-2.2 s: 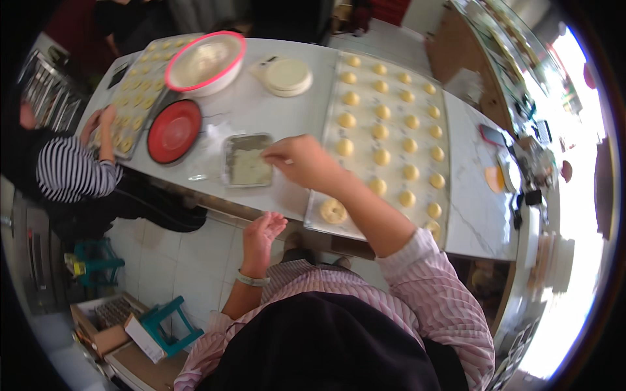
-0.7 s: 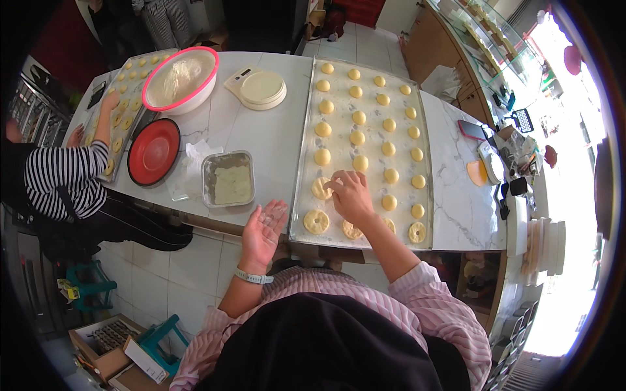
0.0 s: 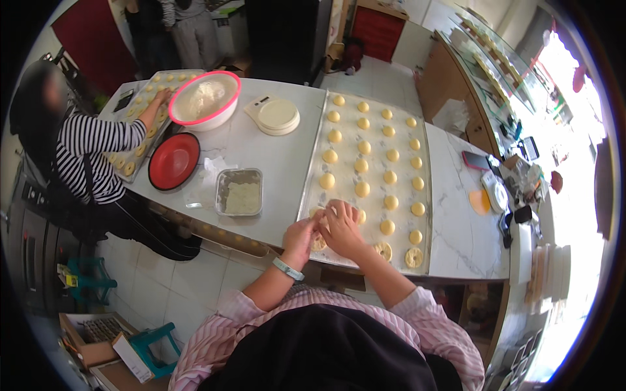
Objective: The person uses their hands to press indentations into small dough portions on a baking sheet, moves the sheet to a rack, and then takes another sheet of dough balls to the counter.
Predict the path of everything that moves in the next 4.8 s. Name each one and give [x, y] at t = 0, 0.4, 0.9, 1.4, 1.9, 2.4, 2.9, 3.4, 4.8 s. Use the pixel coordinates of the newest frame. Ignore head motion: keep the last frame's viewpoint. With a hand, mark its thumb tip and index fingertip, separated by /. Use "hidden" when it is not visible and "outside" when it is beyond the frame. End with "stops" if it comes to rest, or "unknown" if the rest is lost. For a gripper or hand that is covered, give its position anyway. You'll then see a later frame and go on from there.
small yellow dough piece: [319, 214] [333, 215] [343, 221] [347, 229] [350, 228] [355, 228] [352, 229] [346, 229] [323, 208]
left hand: [317, 213]/[320, 220] [335, 215]/[336, 216] [338, 216]/[338, 210] [340, 216]/[343, 214] [341, 217]/[345, 218] [347, 218]/[350, 219] [348, 216]/[350, 219] [342, 210]/[345, 213] [324, 222]/[317, 203]
right hand: [321, 227]/[325, 211] [339, 217]/[343, 205] [348, 219]/[345, 208] [354, 220]/[351, 210] [360, 222]/[356, 212] [362, 224]/[358, 216] [362, 225]/[359, 217] [349, 226]/[344, 215] [366, 203]/[370, 188]

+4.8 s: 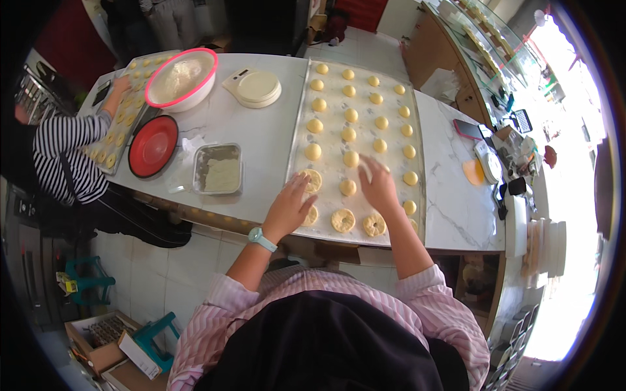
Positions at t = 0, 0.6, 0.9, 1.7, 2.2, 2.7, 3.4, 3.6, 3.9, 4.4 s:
small yellow dough piece: [348, 187] [348, 187] [349, 186] [343, 197] [360, 199] [357, 202] [329, 201] [323, 200] [315, 203] [331, 205]
left hand: [312, 195]/[304, 175] [318, 192]/[310, 174] [300, 193]/[299, 181] [334, 195]/[336, 199] [353, 198]/[354, 196] [348, 194]/[348, 187] [327, 188]/[330, 188] [319, 186]/[323, 188] [317, 189]/[320, 193] [329, 188]/[331, 195]
right hand: [356, 172]/[359, 157] [334, 204]/[343, 178] [360, 194]/[354, 183] [338, 208]/[343, 195] [358, 203]/[361, 191] [362, 202]/[361, 191] [339, 195]/[337, 186] [332, 192]/[331, 182] [326, 195]/[325, 187] [340, 197]/[339, 189]

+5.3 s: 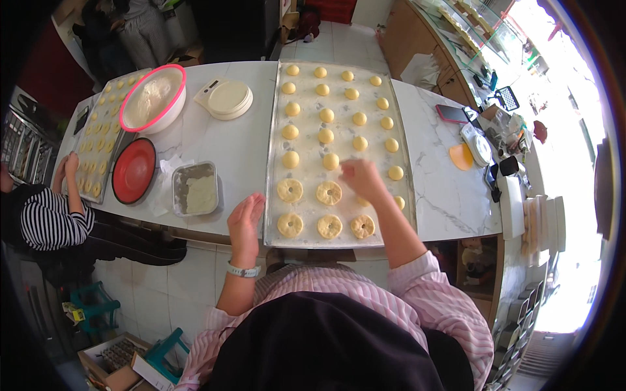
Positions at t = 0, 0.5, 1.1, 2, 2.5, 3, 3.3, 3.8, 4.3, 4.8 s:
small yellow dough piece: [363, 200] [363, 200] [363, 200] [362, 198] [361, 196] [354, 187] [362, 196] [369, 203] [369, 205] [366, 209]
left hand: [250, 199]/[257, 196] [207, 221]/[217, 215] [285, 187]/[323, 200] [286, 189]/[305, 189] [331, 198]/[341, 206] [352, 187]/[357, 188] [360, 199]/[359, 189] [361, 196]/[363, 190] [363, 195]/[366, 195] [362, 198]/[366, 199]
right hand: [339, 178]/[338, 165] [197, 201]/[195, 199] [336, 219]/[348, 194] [376, 205]/[369, 200] [358, 208]/[362, 198] [356, 203]/[362, 190] [368, 201]/[370, 189] [372, 203]/[372, 193] [377, 206]/[376, 196] [379, 210]/[377, 200]

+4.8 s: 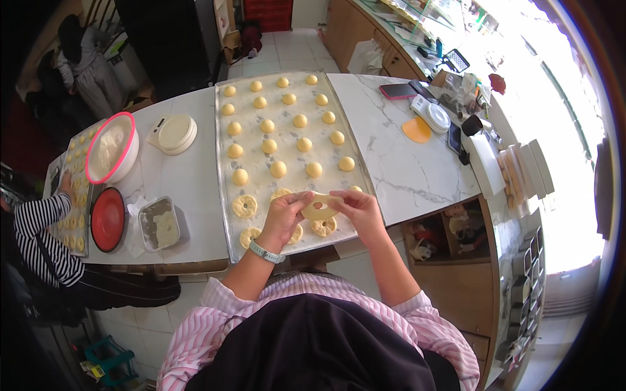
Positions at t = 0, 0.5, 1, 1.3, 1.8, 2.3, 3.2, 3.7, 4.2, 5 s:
left hand: [312, 196]/[317, 196] [319, 199]/[323, 202] [328, 209]/[328, 209] [322, 196]/[325, 198] [313, 190]/[318, 192] [290, 191]/[289, 186] [331, 220]/[322, 189] [311, 214]/[301, 193] [320, 200]/[325, 206] [343, 183]/[344, 180]
right hand: [331, 203]/[328, 194] [329, 207]/[323, 197] [329, 218]/[319, 205] [331, 204]/[324, 195] [323, 202]/[317, 190] [342, 181]/[340, 171] [338, 207]/[348, 183] [365, 201]/[358, 195] [347, 209]/[347, 202] [356, 186]/[357, 176]

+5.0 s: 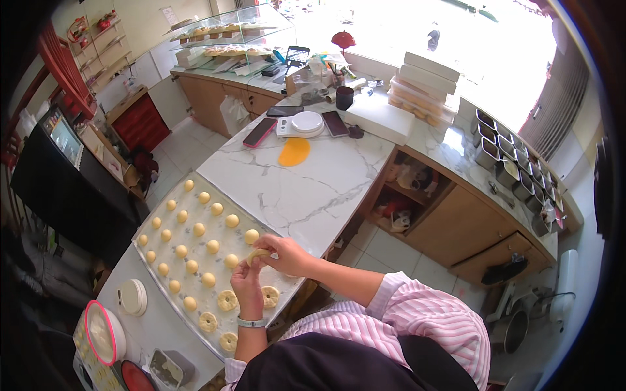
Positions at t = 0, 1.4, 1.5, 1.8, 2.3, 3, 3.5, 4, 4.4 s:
small yellow dough piece: [258, 255] [263, 268] [263, 268] [264, 267] [269, 269] [267, 253] stops
left hand: [252, 260]/[253, 256] [250, 264]/[255, 262] [247, 264]/[252, 261] [247, 263]/[256, 262] [250, 260]/[260, 264] [202, 311]/[208, 304] [207, 374]/[209, 368] [181, 350]/[191, 332] [177, 346]/[185, 327]
right hand: [260, 257]/[257, 247] [264, 260]/[260, 255] [265, 258]/[260, 254] [264, 259]/[262, 254] [268, 263]/[263, 259] [282, 232]/[276, 226] [187, 380]/[186, 380] [199, 359]/[183, 346] [198, 315]/[186, 297]

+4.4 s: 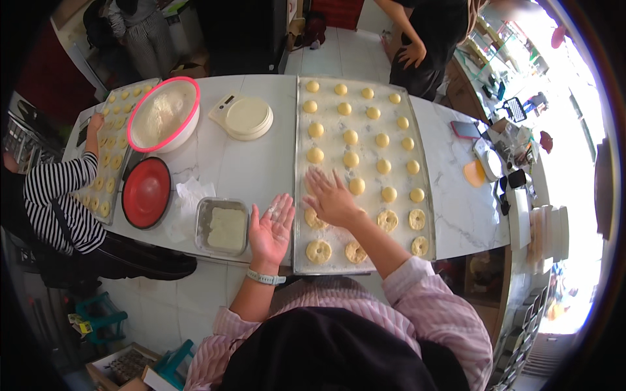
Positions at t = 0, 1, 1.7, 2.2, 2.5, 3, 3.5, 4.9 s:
small yellow dough piece: [314, 183] [314, 184] [332, 191] [344, 201] [344, 208] [347, 213] [347, 216] [316, 183]
left hand: [254, 206]/[279, 196] [284, 207]/[297, 205] [330, 194]/[332, 191] [340, 195]/[341, 188] [337, 195]/[339, 192] [343, 200]/[345, 201] [345, 202]/[347, 204] [274, 220]/[279, 217]
right hand: [306, 200]/[310, 173] [317, 195]/[318, 183] [338, 197]/[338, 185] [349, 194]/[345, 183] [347, 201]/[343, 189] [351, 203]/[346, 193] [351, 207]/[347, 197] [309, 164]/[302, 152]

